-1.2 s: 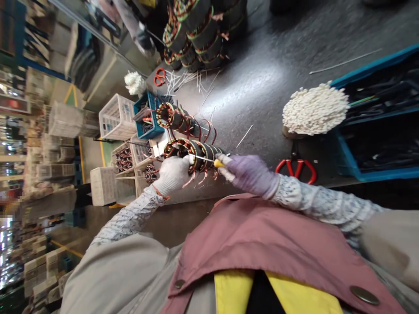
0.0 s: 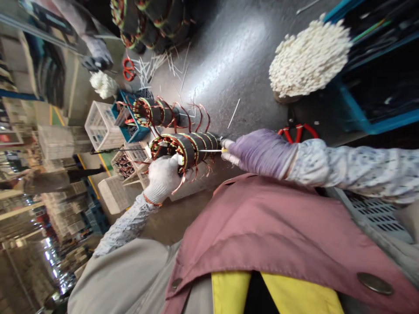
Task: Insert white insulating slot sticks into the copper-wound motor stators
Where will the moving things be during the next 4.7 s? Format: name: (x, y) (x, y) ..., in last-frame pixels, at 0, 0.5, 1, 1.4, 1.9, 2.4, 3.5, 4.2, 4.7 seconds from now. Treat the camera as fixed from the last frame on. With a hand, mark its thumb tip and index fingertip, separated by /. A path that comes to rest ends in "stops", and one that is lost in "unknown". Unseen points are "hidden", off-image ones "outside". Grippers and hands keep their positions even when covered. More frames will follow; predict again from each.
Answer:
yellow-handled pick tool: (223, 151) (203, 156) (238, 151) (223, 156) (206, 150) (233, 147) (208, 143) (230, 149) (231, 132)
left hand: (184, 171)/(178, 164) (182, 168)/(174, 161) (184, 169)/(174, 163) (183, 170)/(173, 165) (183, 168)/(173, 161) (182, 165)/(174, 160) (179, 165)/(172, 158) (176, 164)/(169, 157) (192, 143)/(192, 140)
right hand: (225, 155)/(229, 149) (194, 160)/(203, 161) (239, 151)/(240, 149) (225, 159)/(228, 155) (206, 153)/(208, 152) (232, 150)/(233, 150) (208, 147)/(211, 147) (228, 151)/(232, 151) (229, 133)/(234, 132)

